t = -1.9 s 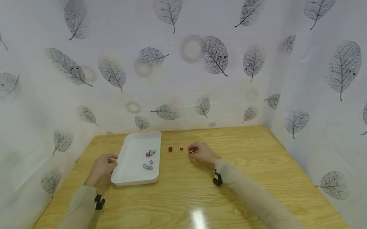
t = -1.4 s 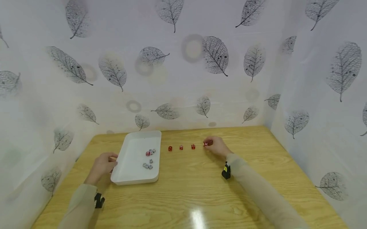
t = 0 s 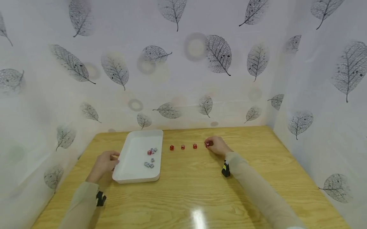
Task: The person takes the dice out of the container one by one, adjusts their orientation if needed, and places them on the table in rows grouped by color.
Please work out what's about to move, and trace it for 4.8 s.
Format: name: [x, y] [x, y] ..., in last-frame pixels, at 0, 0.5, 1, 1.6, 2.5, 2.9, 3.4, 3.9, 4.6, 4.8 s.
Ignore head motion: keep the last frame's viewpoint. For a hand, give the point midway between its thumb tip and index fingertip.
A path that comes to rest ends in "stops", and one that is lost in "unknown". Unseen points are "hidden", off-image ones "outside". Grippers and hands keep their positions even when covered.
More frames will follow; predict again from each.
right hand: [206, 146] [206, 146] [206, 146] [207, 146] [204, 153] [184, 156] [170, 155] [157, 153] [148, 152] [148, 152]

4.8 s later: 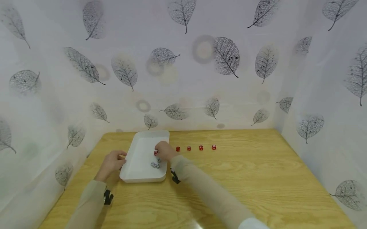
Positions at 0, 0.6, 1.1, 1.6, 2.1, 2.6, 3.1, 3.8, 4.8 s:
red die with white pips: [155, 153] [155, 155] [154, 153] [163, 155] [181, 161] [200, 160] [213, 152] [228, 146] [227, 146]
right hand: [155, 153] [155, 158] [153, 156] [161, 158] [179, 164] [200, 163] [212, 155] [226, 148] [226, 148]

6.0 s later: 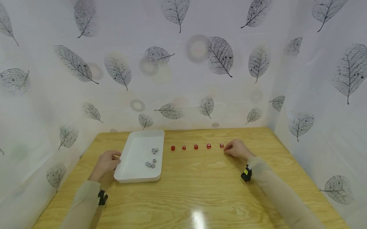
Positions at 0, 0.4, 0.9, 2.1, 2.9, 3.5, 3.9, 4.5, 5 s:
small gray die: [153, 166] [153, 166] [153, 166] [153, 166] [153, 166] [153, 165] [152, 164] [151, 161] [159, 152]
right hand: [224, 152] [213, 156] [199, 158] [168, 158] [155, 157] [152, 166] [153, 167] [150, 164] [157, 153]

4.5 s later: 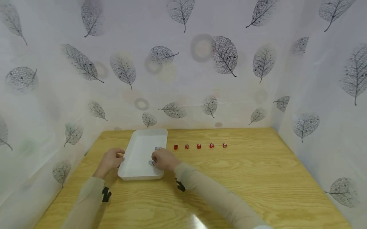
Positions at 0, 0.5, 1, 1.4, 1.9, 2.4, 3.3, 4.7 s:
small gray die: [154, 160] [162, 151] [173, 150] [172, 153] stops
right hand: [153, 163] [160, 152] [172, 151] [171, 156] [168, 157] [168, 157] [172, 156] [156, 156]

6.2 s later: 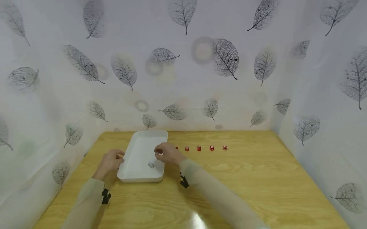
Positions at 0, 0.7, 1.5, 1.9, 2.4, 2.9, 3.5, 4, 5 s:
small gray die: [157, 153] [176, 152] [181, 155] [180, 155] [180, 156] [180, 157] hidden hidden [180, 157]
right hand: [154, 154] [175, 155] [180, 158] [179, 158] [179, 158] [180, 158] [167, 155] [154, 158] [151, 168]

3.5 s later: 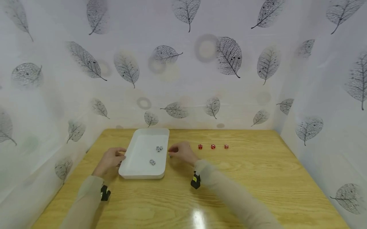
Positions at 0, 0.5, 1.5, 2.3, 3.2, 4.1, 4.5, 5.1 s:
small gray die: [154, 163] [154, 163] [154, 162] [154, 158] [164, 153] [189, 150] [193, 153] [192, 153]
right hand: [168, 153] [155, 156] [152, 166] [152, 159] [162, 154] [187, 153] [191, 155] [191, 155]

